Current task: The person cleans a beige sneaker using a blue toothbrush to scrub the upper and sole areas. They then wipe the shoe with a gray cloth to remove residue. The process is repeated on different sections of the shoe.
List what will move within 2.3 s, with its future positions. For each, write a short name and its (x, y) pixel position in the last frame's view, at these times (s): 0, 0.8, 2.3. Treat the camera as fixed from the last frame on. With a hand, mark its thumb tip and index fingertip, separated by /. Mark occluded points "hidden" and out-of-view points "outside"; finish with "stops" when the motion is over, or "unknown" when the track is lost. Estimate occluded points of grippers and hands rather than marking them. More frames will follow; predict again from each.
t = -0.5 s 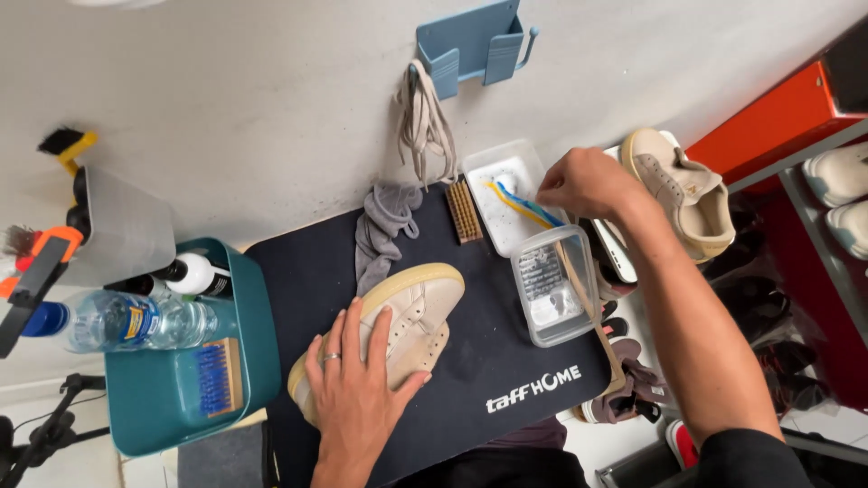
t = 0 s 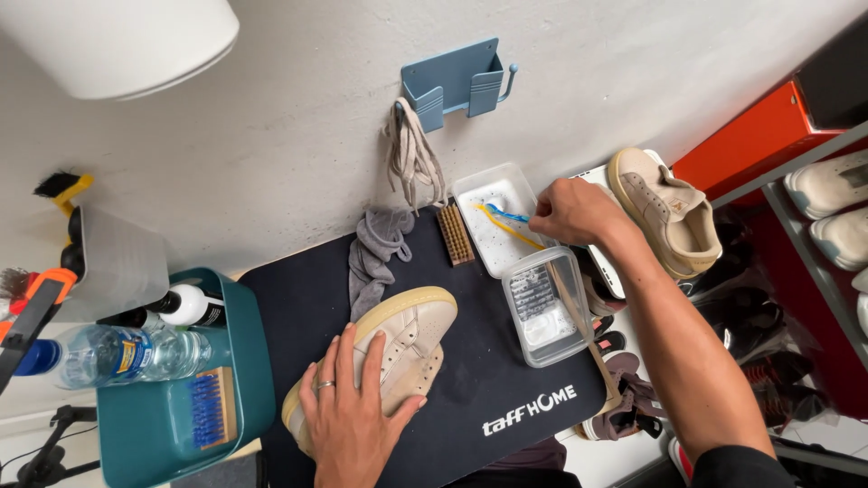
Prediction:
blue toothbrush: (517, 218) (542, 222) (571, 236)
right hand: (538, 222)/(551, 230) (559, 226)/(554, 226) (594, 240)/(592, 239)

